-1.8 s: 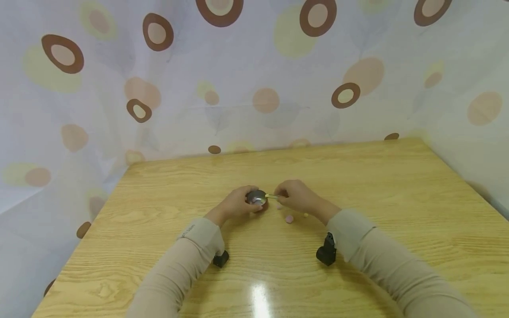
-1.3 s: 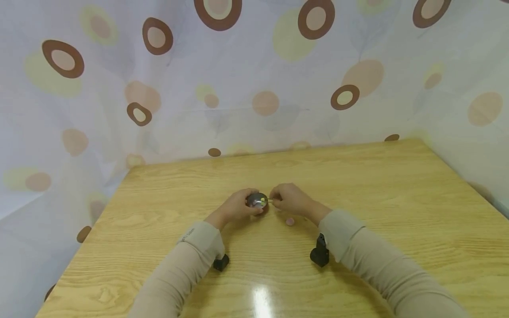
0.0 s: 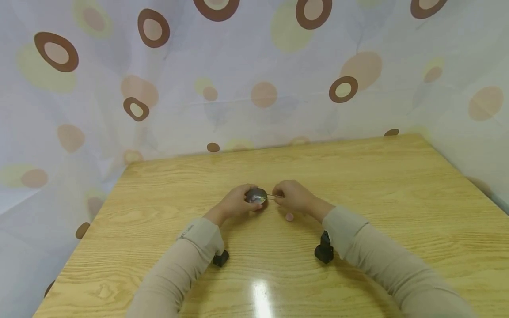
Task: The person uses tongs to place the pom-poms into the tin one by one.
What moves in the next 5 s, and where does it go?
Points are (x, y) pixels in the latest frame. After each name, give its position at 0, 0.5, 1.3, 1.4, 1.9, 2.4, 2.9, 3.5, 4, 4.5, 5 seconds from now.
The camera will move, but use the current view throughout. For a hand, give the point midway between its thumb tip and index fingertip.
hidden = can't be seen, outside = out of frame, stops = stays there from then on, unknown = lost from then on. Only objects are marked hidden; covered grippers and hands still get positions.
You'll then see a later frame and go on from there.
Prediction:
small metal tongs: (272, 197) (287, 193) (295, 198) (295, 198) (294, 200) (292, 200) (292, 201) (293, 201) (292, 200) (285, 195) (274, 194)
small teal pom-pom: (289, 200) (289, 200) (289, 200) (289, 200) (289, 200) (289, 200) (287, 201) (288, 201) (286, 199) (279, 195) (269, 194)
right hand: (279, 197) (294, 193) (303, 198) (303, 198) (302, 200) (300, 200) (299, 202) (301, 201) (299, 200) (291, 196) (280, 195)

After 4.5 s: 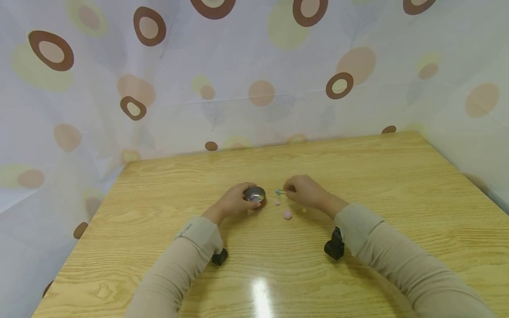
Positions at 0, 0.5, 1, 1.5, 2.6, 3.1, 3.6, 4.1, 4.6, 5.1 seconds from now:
small metal tongs: (284, 192) (273, 191) (268, 193) (267, 195) (282, 193) (295, 196) (307, 200) (312, 205) stops
small teal pom-pom: (278, 192) (267, 191) (261, 193) (259, 197) hidden hidden hidden hidden hidden hidden
right hand: (290, 192) (279, 191) (274, 193) (272, 194) (289, 194) (303, 197) (314, 200) (318, 203) (318, 208) (319, 209)

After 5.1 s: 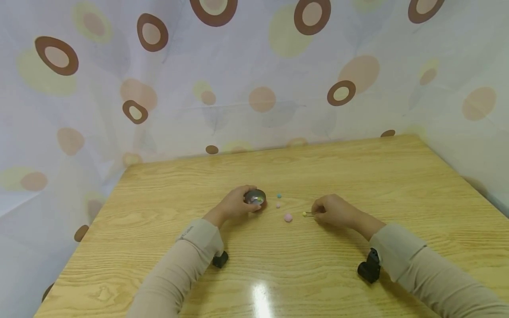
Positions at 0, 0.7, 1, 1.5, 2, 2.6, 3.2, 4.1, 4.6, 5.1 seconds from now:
small metal tongs: (310, 214) (310, 213) (308, 211) (300, 207) (290, 200) (276, 197) (267, 194) (264, 197) (268, 197) (278, 195)
small yellow pom-pom: (305, 214) (303, 213) (301, 211) (294, 206) (284, 200) (270, 197) (261, 194) (259, 199) stops
right hand: (317, 214) (316, 211) (314, 210) (307, 205) (297, 201) (282, 197) (274, 194) (271, 197) (274, 195) (285, 194)

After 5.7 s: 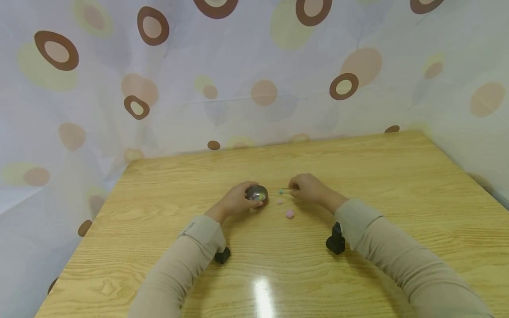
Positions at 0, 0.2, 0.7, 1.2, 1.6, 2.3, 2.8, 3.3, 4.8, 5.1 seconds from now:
small metal tongs: (287, 191) (287, 191) (286, 191) (286, 193) (286, 191) (276, 190) (268, 191) (266, 195) (279, 197) (284, 203)
small teal pom-pom: (281, 193) (281, 193) (280, 192) (280, 194) (280, 191) (270, 190) (261, 191) (258, 196) stops
right hand: (294, 190) (295, 191) (294, 192) (294, 195) (292, 193) (282, 190) (275, 191) (271, 194) (286, 197) (292, 202)

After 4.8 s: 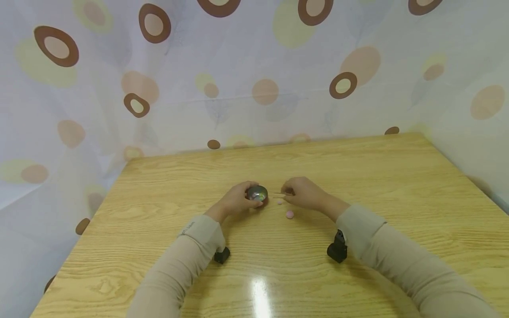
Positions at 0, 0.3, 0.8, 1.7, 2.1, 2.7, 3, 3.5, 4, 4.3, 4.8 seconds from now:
small metal tongs: (281, 195) (285, 200) (293, 207) (296, 212) (297, 213) (296, 212) (296, 207) (286, 189) (275, 188) (272, 189) (270, 189)
large pink pom-pom: (289, 214) (289, 214) (289, 214) (289, 214) (291, 214) (290, 214) (289, 208) (278, 189) (266, 187) (265, 189) (263, 190)
right hand: (288, 195) (294, 200) (300, 205) (304, 213) (304, 213) (305, 212) (303, 206) (292, 189) (281, 187) (280, 188) (277, 189)

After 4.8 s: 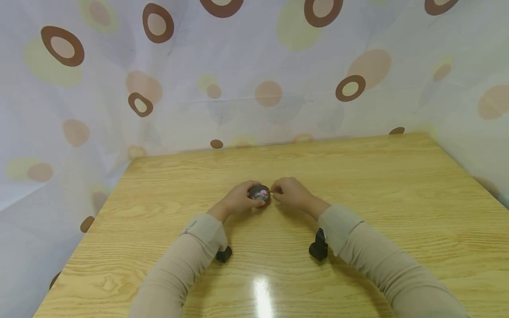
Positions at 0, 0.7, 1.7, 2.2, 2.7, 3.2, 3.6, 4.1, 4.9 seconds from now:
small metal tongs: (270, 193) (273, 193) (291, 199) (289, 203) (288, 202) (289, 199) (285, 193) (272, 192) (271, 193)
small pink pom-pom: (281, 203) (281, 203) (281, 203) (281, 203) (283, 202) (283, 200) (278, 192) (266, 192) (264, 194)
right hand: (277, 193) (279, 192) (298, 199) (298, 203) (296, 202) (296, 200) (291, 193) (278, 192) (276, 193)

